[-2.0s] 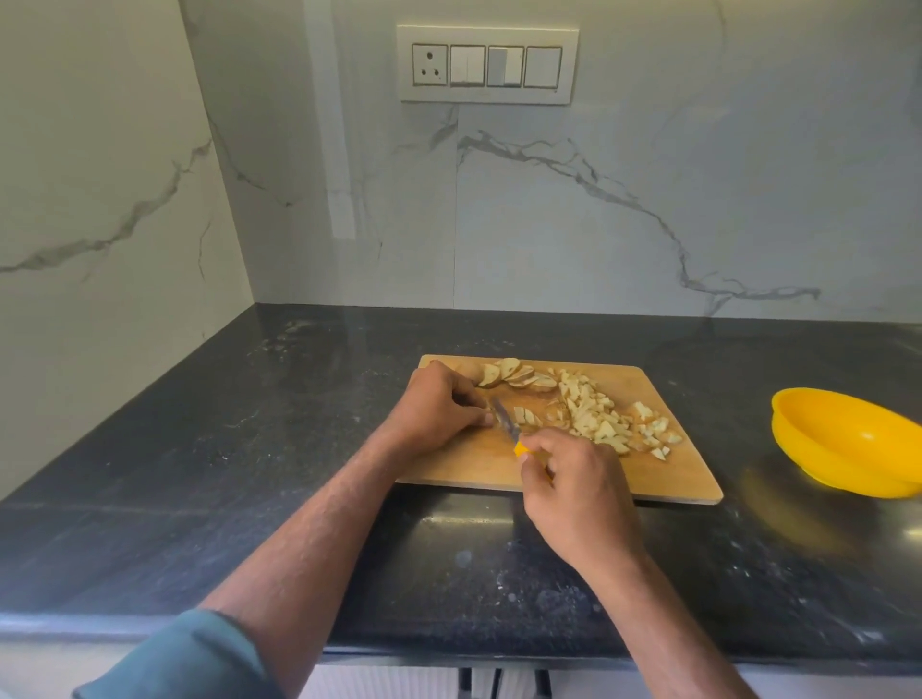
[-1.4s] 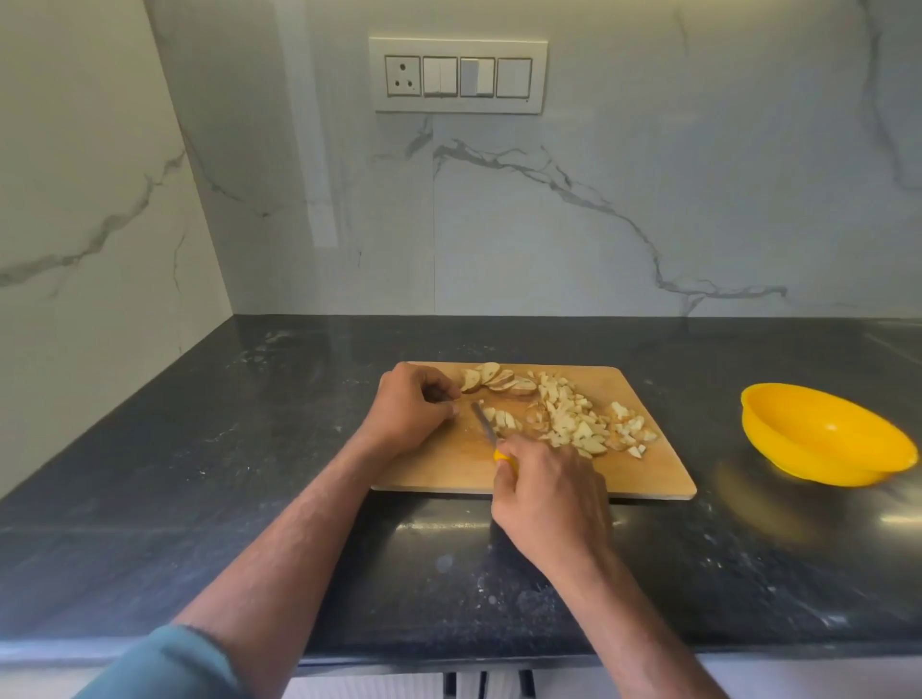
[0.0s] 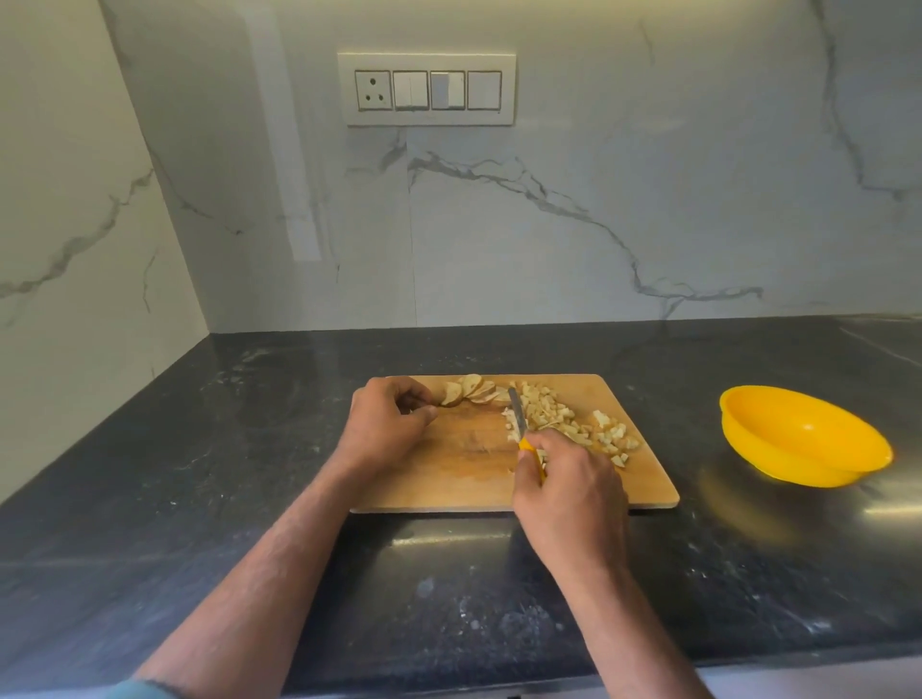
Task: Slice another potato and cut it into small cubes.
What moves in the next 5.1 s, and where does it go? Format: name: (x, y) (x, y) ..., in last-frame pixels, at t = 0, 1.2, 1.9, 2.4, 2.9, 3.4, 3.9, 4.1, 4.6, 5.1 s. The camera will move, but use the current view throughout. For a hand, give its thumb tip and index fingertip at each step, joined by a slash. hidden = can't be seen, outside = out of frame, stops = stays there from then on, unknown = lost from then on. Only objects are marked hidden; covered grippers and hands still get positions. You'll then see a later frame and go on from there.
yellow-handled knife: (524, 440) (502, 448) (497, 452) (496, 453) (496, 453) (495, 458) (493, 454) (491, 455) (484, 456) (494, 477)
small stack of potato slices: (429, 399) (453, 425) (465, 433) (464, 435) (462, 434) (463, 429) (466, 434) stops
left hand: (434, 408)/(437, 398) (435, 437)/(469, 397) (480, 432)/(458, 429) (470, 434)/(464, 415) (464, 434)/(465, 416) (462, 431)/(461, 412) (461, 436)/(460, 417) (461, 436)/(467, 419) (461, 437)/(475, 416) (461, 436)/(485, 424)
right hand: (521, 445)/(523, 425) (502, 452)/(502, 436) (490, 459)/(495, 428) (488, 455)/(493, 423) (488, 456)/(491, 429) (488, 456)/(491, 436) (485, 459)/(487, 426) (484, 458)/(484, 429) (477, 455)/(476, 426) (497, 483)/(486, 467)

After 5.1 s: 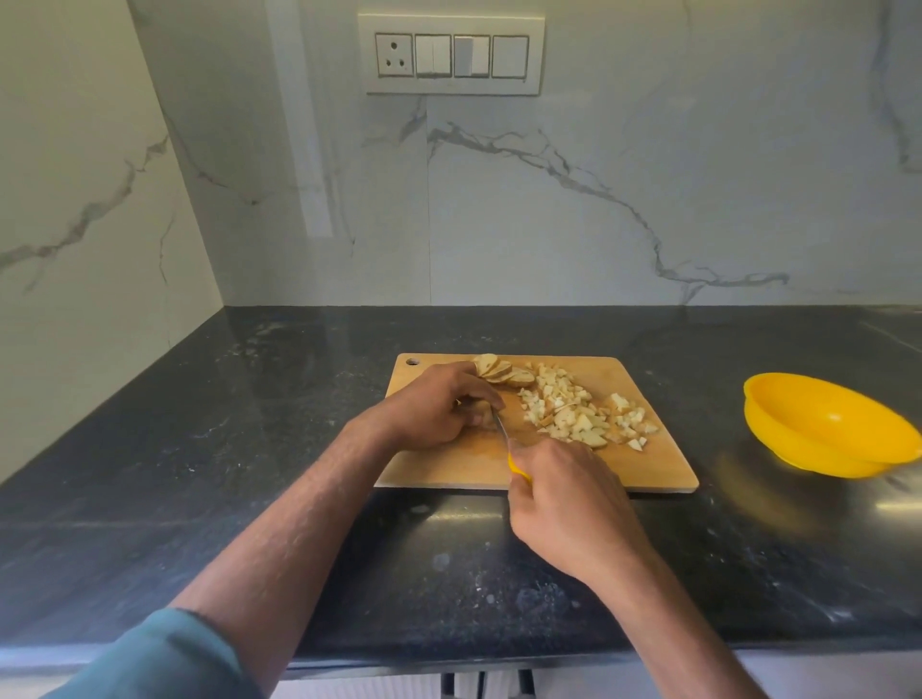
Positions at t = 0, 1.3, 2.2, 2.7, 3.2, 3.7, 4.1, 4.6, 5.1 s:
yellow-handled knife: (511, 455) (495, 428) (521, 424) (497, 427) (490, 426) (511, 465) (515, 427) (494, 431) (486, 427)
left hand: (477, 414)/(502, 404) (481, 417)/(484, 389) (477, 418)/(480, 383) (479, 420)/(478, 394) (478, 417)/(480, 388) (480, 416)/(492, 402) (471, 414)/(477, 383) (475, 414)/(479, 387) (471, 413)/(485, 388)
right hand: (515, 462)/(504, 446) (492, 423)/(489, 405) (523, 431)/(519, 418) (495, 432)/(496, 429) (487, 423)/(484, 404) (515, 476)/(505, 470) (516, 439)/(510, 429) (489, 437)/(491, 399) (485, 427)/(480, 412)

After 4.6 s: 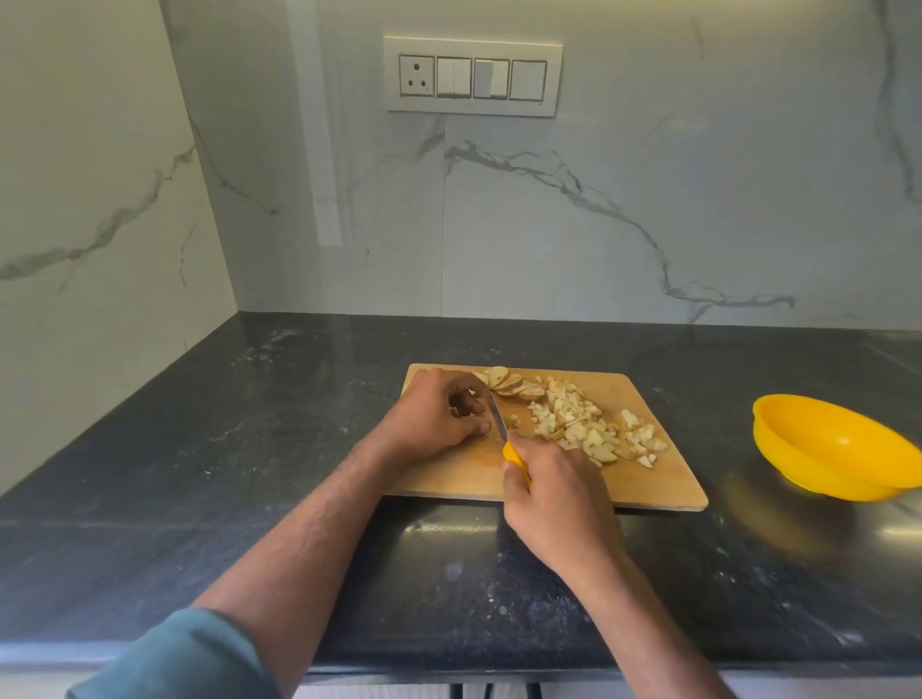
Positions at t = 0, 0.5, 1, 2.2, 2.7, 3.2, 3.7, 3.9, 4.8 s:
yellow-handled knife: (507, 444) (498, 440) (530, 480) (500, 447) (506, 461) (520, 443) (499, 448) (498, 448) (539, 475)
left hand: (487, 426)/(491, 399) (483, 425)/(497, 400) (488, 424)/(506, 414) (482, 429)/(481, 404) (484, 428)/(499, 414) (481, 428)/(483, 395) (478, 429)/(473, 401) (477, 428)/(472, 404) (478, 423)/(496, 409)
right hand: (503, 449)/(505, 412) (498, 439)/(493, 425) (530, 492)/(517, 470) (500, 441)/(494, 416) (510, 467)/(499, 435) (514, 453)/(512, 419) (496, 453)/(494, 417) (499, 447)/(496, 416) (543, 491)/(541, 479)

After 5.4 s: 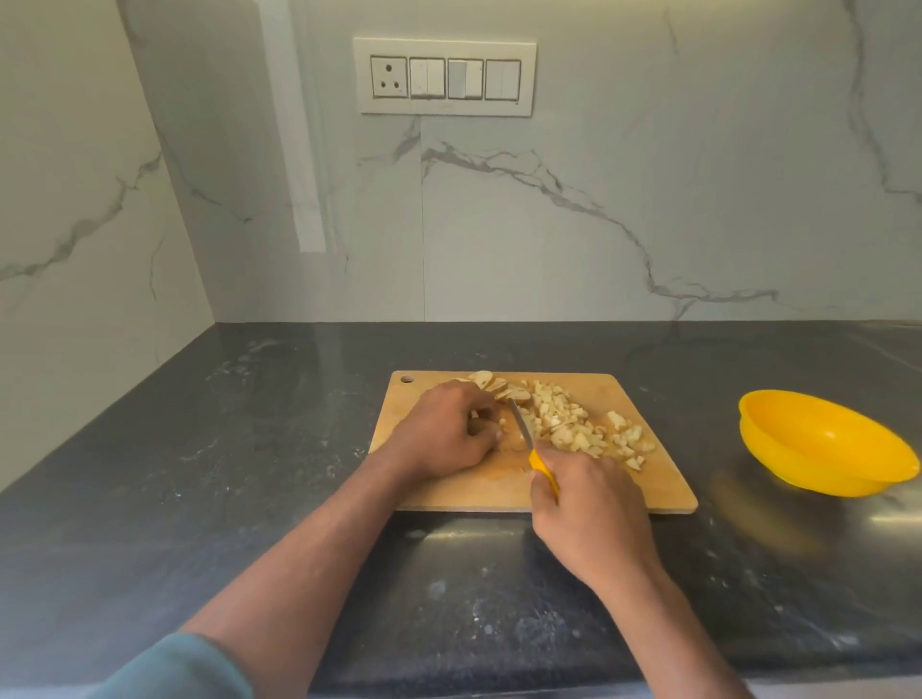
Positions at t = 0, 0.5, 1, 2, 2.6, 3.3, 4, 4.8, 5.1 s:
yellow-handled knife: (533, 453) (529, 458) (533, 455) (516, 461) (500, 456) (500, 455) (489, 448) (506, 459) (500, 457)
small stack of potato slices: (496, 427) (491, 424) (468, 431) (483, 432) stops
left hand: (499, 431)/(499, 423) (491, 428)/(490, 427) (437, 439)/(473, 412) (491, 439)/(465, 429) (471, 435)/(464, 412) (479, 428)/(464, 426) (473, 428)/(458, 430) (478, 430)/(463, 422) (477, 432)/(452, 431)
right hand: (534, 459)/(528, 420) (529, 462)/(522, 419) (531, 464)/(524, 427) (517, 463)/(507, 423) (500, 457)/(489, 426) (495, 461)/(487, 439) (486, 448)/(482, 425) (513, 468)/(501, 447) (501, 466)/(494, 452)

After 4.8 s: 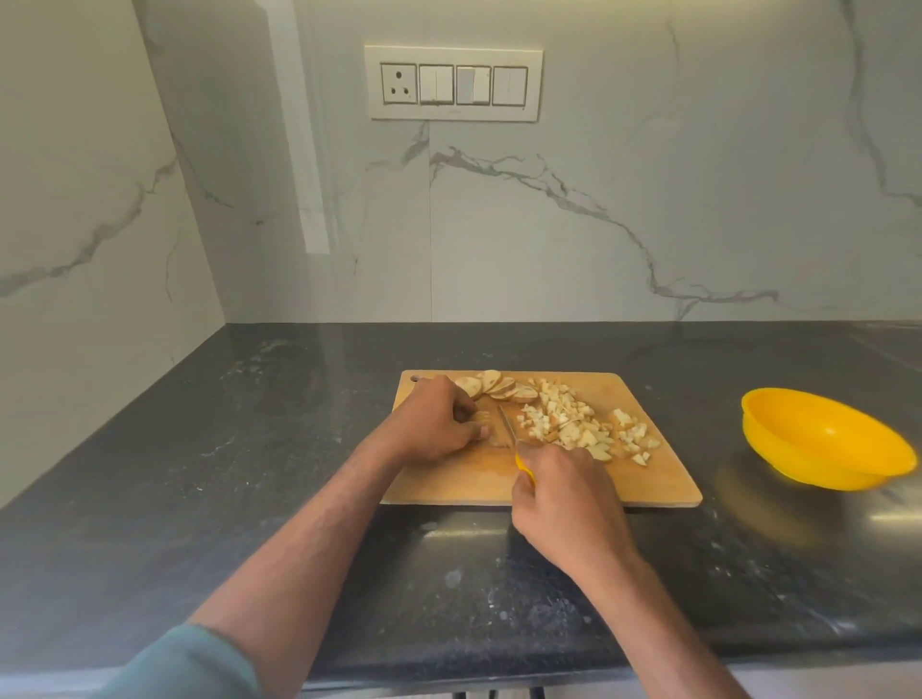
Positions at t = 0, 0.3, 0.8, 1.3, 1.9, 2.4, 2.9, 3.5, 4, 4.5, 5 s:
yellow-handled knife: (517, 454) (511, 451) (511, 452) (503, 446) (495, 449) (509, 452) (504, 448) (499, 449) (494, 446) (493, 453) (510, 443)
right hand: (524, 462)/(512, 443) (512, 460)/(505, 447) (510, 460)/(509, 428) (504, 451)/(534, 479) (496, 450)/(494, 437) (511, 463)/(500, 426) (502, 448)/(500, 412) (500, 449)/(497, 412) (496, 445)/(490, 421) (496, 449)/(490, 433) (506, 452)/(507, 414)

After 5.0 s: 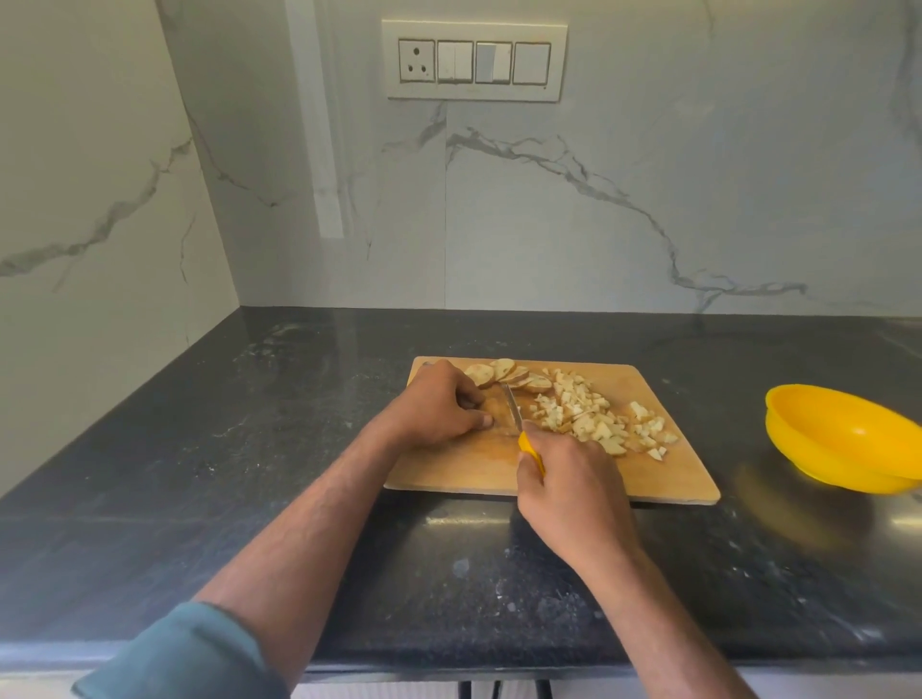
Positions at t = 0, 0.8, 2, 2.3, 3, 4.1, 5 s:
yellow-handled knife: (523, 434) (507, 435) (497, 434) (502, 440) (521, 438) (507, 438) (510, 440)
right hand: (519, 442)/(520, 404) (504, 434)/(505, 389) (501, 434)/(497, 434) (504, 443)/(497, 430) (520, 446)/(513, 402) (511, 435)/(505, 414) (510, 441)/(506, 419)

